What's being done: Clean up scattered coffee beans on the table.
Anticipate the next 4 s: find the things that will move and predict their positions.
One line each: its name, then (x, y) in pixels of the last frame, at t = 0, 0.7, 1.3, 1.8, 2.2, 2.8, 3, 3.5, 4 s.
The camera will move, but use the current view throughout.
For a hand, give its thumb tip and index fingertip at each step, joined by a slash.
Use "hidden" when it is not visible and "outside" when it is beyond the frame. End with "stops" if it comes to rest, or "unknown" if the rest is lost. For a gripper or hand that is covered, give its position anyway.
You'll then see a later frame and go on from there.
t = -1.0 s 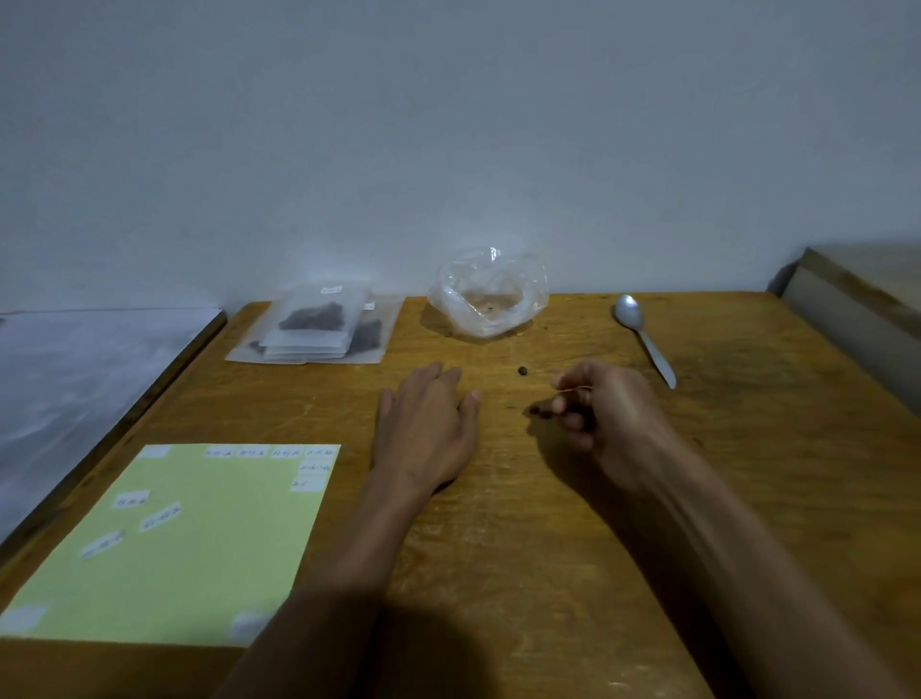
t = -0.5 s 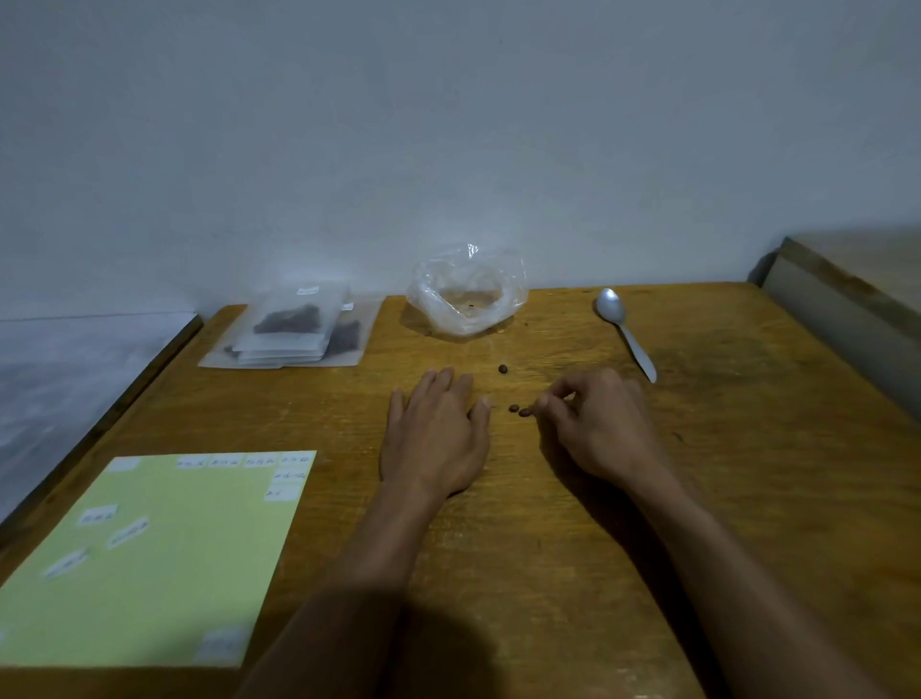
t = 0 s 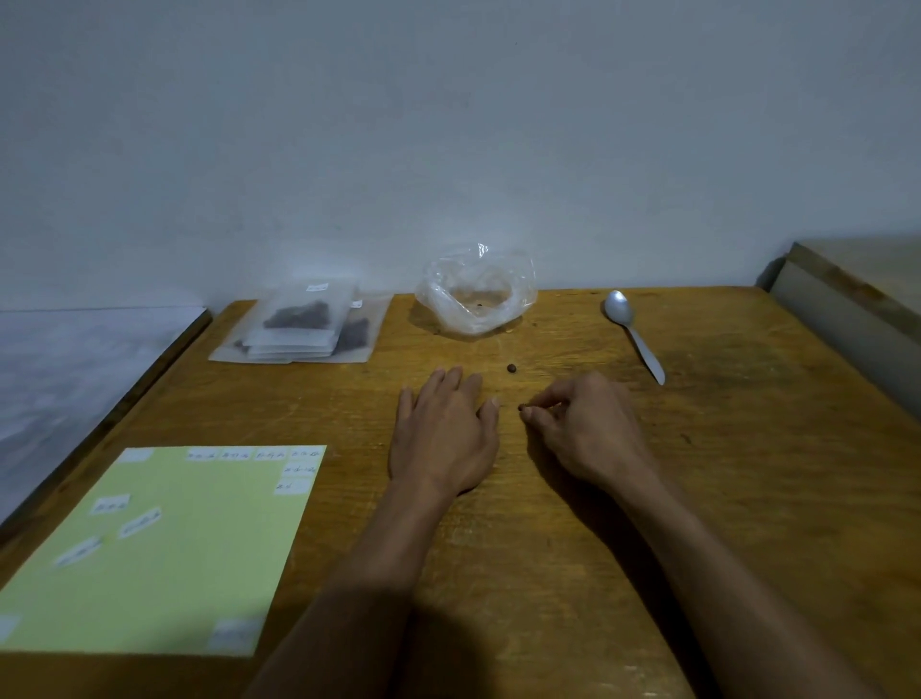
left hand: (494, 394)/(476, 368) (492, 394)/(475, 368) (491, 394)/(476, 367) (493, 395)/(474, 371) (582, 411)/(560, 383) (611, 401)/(594, 376) (640, 420)/(621, 404) outside outside
right hand: (524, 403)/(527, 400) (514, 396)/(518, 399) (505, 353)/(511, 370) (582, 369)/(572, 369) (633, 406)/(635, 408) (662, 404)/(664, 416) (714, 413)/(707, 430) outside outside

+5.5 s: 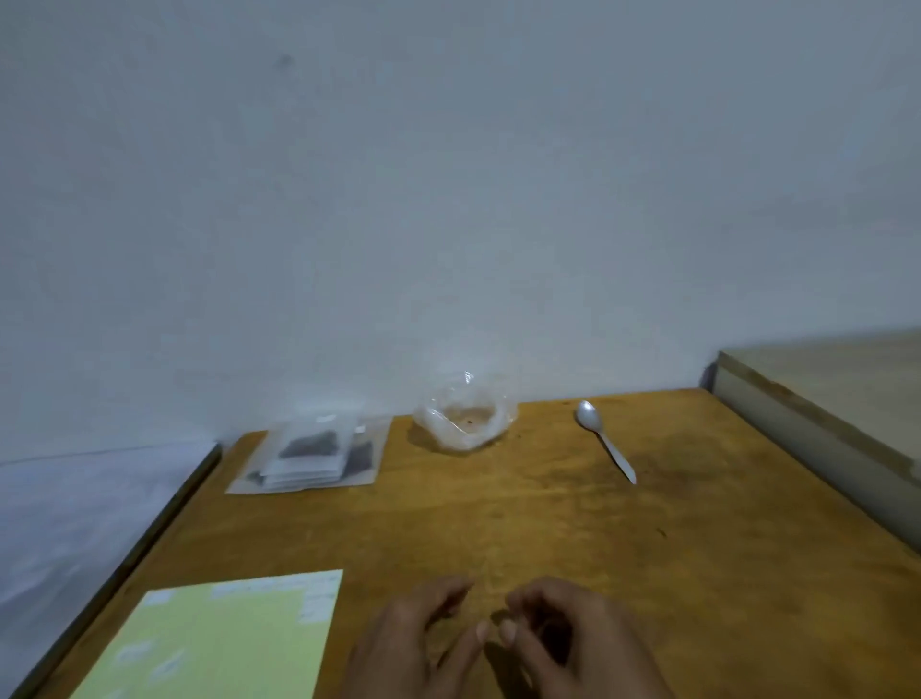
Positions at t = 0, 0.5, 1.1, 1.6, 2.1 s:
clear plastic bag: (466, 412) (465, 406) (557, 458) outside outside
left hand: (498, 636)/(486, 582) (466, 431)/(449, 402) (513, 445)/(499, 430) outside outside
right hand: (497, 634)/(504, 625) (484, 421)/(492, 409) (612, 446)/(635, 430) outside outside

